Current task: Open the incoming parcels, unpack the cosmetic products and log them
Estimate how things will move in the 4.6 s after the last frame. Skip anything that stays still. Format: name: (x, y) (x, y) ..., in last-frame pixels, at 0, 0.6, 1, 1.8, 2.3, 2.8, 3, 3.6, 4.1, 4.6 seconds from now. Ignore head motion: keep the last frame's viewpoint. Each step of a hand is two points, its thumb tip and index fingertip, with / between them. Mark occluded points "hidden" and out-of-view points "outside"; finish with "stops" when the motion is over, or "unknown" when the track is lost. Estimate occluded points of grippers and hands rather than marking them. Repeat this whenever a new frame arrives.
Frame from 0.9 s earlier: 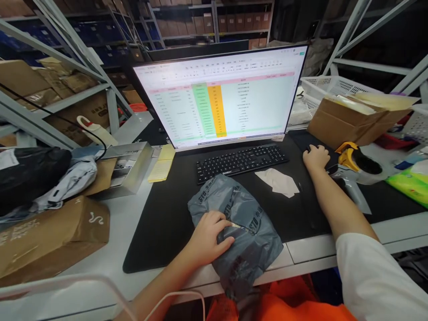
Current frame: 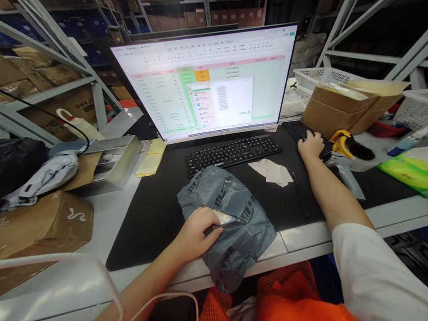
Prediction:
grey plastic mailer bag: (229, 225) (231, 225) (231, 223) (225, 214) (226, 226) (227, 232) (228, 218) (241, 232) (246, 227) (246, 231)
slim black utility knife: (299, 193) (299, 193) (296, 191) (291, 188) (237, 199) (224, 214) (304, 219) (238, 216) (296, 227) (268, 190)
cream and pink beauty box: hidden hidden (228, 229) (227, 225) (220, 227) (212, 221) (217, 220) (217, 214) (219, 213) hidden
left hand: (220, 226)/(218, 230) (222, 229)/(218, 229) (224, 246)/(221, 250) (224, 264)/(227, 249) (216, 263)/(212, 240) (218, 262)/(206, 246) (221, 263)/(208, 248) (215, 229)/(210, 208) (216, 231)/(208, 207) (227, 226)/(227, 215)
right hand: (301, 141)/(307, 132) (299, 140)/(305, 135) (265, 151)/(263, 145) (294, 196)/(292, 188) (235, 210)/(228, 195) (228, 212)/(230, 213) (313, 230)/(301, 223) (246, 222)/(238, 214) (300, 236)/(286, 233) (257, 201)/(249, 195)

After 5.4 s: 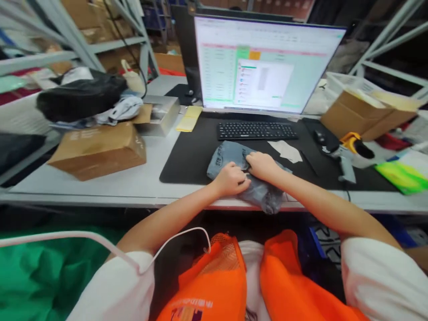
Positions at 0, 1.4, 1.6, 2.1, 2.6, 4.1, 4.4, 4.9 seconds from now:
grey plastic mailer bag: (253, 181) (234, 201) (233, 202) (227, 197) (241, 204) (236, 201) (230, 192) (246, 167)
cream and pink beauty box: hidden (233, 176) (234, 176) (246, 200) (250, 185) (236, 181) (249, 178) (248, 186)
clear plastic wrap: hidden hidden hidden (238, 215) (248, 185) (238, 179) (254, 177) (253, 182)
left hand: (250, 181)/(239, 186) (226, 187)/(226, 190) (226, 186)/(227, 191) (227, 226)/(211, 231) (226, 188)/(211, 194) (227, 171)/(229, 171) (232, 164)/(234, 161) (233, 195)/(226, 189)
right hand: (250, 165)/(249, 163) (234, 185)/(230, 184) (231, 188)/(235, 192) (248, 229)/(263, 228) (263, 204)/(276, 210) (235, 187)/(237, 184) (228, 209)/(238, 198) (257, 210)/(266, 204)

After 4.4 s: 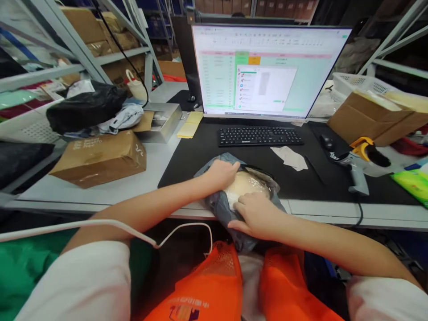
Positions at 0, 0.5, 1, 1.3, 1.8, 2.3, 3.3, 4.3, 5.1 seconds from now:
grey plastic mailer bag: (229, 203) (245, 177) (242, 163) (240, 177) (241, 189) (233, 208) (245, 213) (243, 214) (228, 153)
cream and pink beauty box: (249, 189) (247, 199) (254, 181) (249, 205) (249, 216) (249, 194) (254, 190) (259, 191) (255, 141)
clear plastic wrap: (254, 187) (253, 194) (257, 178) (248, 200) (249, 212) (252, 199) (262, 187) (259, 191) (262, 138)
left hand: (232, 173)/(234, 170) (230, 209)/(223, 201) (246, 195)/(229, 198) (241, 247)/(222, 229) (237, 247)/(219, 239) (242, 176)/(240, 154) (216, 158)/(201, 171) (249, 175)/(248, 164) (255, 145)/(261, 123)
right hand: (226, 223)/(237, 211) (256, 225)/(267, 218) (237, 230)/(249, 220) (263, 237)/(276, 247) (275, 247)/(287, 259) (247, 175)/(257, 167) (304, 172)/(315, 187) (258, 169)/(261, 169) (273, 138)/(270, 137)

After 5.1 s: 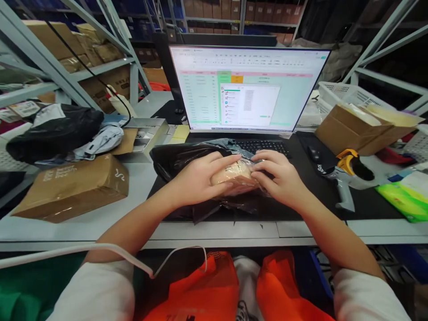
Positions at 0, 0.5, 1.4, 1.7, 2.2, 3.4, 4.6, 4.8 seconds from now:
grey plastic mailer bag: (207, 192) (217, 195) (230, 198) (223, 198) (226, 194) (217, 202) (222, 224) (222, 227)
cream and pink beauty box: (235, 176) (243, 177) (263, 177) (244, 184) (251, 182) (250, 191) (232, 196) (232, 197)
clear plastic wrap: (242, 173) (256, 178) (266, 190) (263, 199) (267, 191) (256, 198) (233, 192) (234, 193)
left hand: (235, 182)/(241, 156) (242, 177)/(254, 161) (271, 181)/(275, 158) (266, 182)/(275, 177) (268, 184)/(272, 174) (247, 197)/(225, 185) (239, 179)/(241, 167) (241, 181)/(235, 181)
right hand: (254, 173)/(251, 170) (270, 190)/(272, 207) (261, 185)/(250, 176) (258, 195)/(243, 176) (247, 187)/(239, 181) (238, 200)/(248, 188) (251, 184)/(240, 178) (251, 183)/(244, 181)

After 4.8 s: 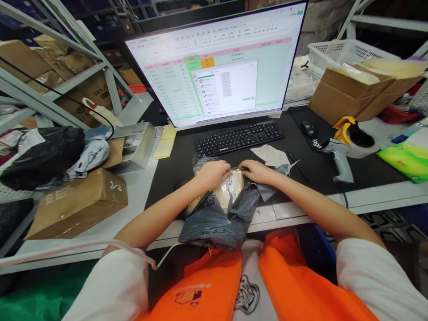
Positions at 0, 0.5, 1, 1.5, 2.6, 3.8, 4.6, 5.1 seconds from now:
grey plastic mailer bag: (219, 218) (233, 202) (237, 218) (232, 244) (158, 281) (205, 246) (229, 233) (229, 233)
cream and pink beauty box: (226, 189) (218, 177) (218, 187) (219, 198) (161, 197) (198, 218) (212, 201) (199, 179)
clear plastic wrap: (227, 185) (213, 167) (218, 177) (223, 192) (165, 197) (204, 216) (226, 202) (204, 194)
left hand: (231, 172)/(227, 173) (206, 158)/(207, 159) (211, 192)/(222, 185) (222, 213)/(227, 194) (132, 204)/(133, 211) (162, 209)/(168, 220) (189, 222)/(192, 211) (189, 189)/(181, 187)
right hand: (243, 171)/(237, 171) (240, 164)/(237, 160) (246, 187)/(227, 182) (242, 202)/(245, 204) (183, 224)/(177, 204) (222, 211)/(227, 214) (268, 192)/(259, 196) (227, 207)/(208, 191)

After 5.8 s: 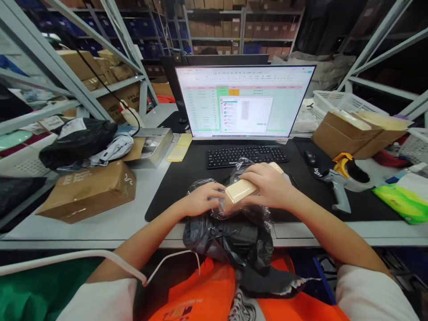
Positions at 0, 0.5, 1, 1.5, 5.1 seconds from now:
cream and pink beauty box: (246, 187) (249, 178) (255, 184) (215, 189) (207, 168)
clear plastic wrap: (244, 198) (245, 191) (249, 197) (236, 218) (235, 161)
left hand: (224, 199)/(228, 199) (261, 183)/(252, 171) (260, 191)/(255, 179) (193, 187)/(192, 172) (194, 148)/(206, 161)
right hand: (240, 196)/(242, 181) (262, 160)/(266, 166) (272, 177)/(275, 184) (267, 191)/(268, 196) (225, 190)/(230, 162)

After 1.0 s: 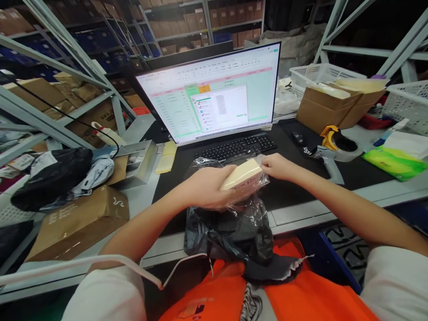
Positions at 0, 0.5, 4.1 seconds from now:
cream and pink beauty box: (241, 180) (205, 193) (191, 174)
clear plastic wrap: (241, 193) (235, 215) (217, 161)
left hand: (245, 187)/(241, 174) (178, 198)/(177, 181) (172, 157)/(188, 168)
right hand: (261, 167)/(266, 174) (259, 182)/(262, 187) (214, 192)/(214, 162)

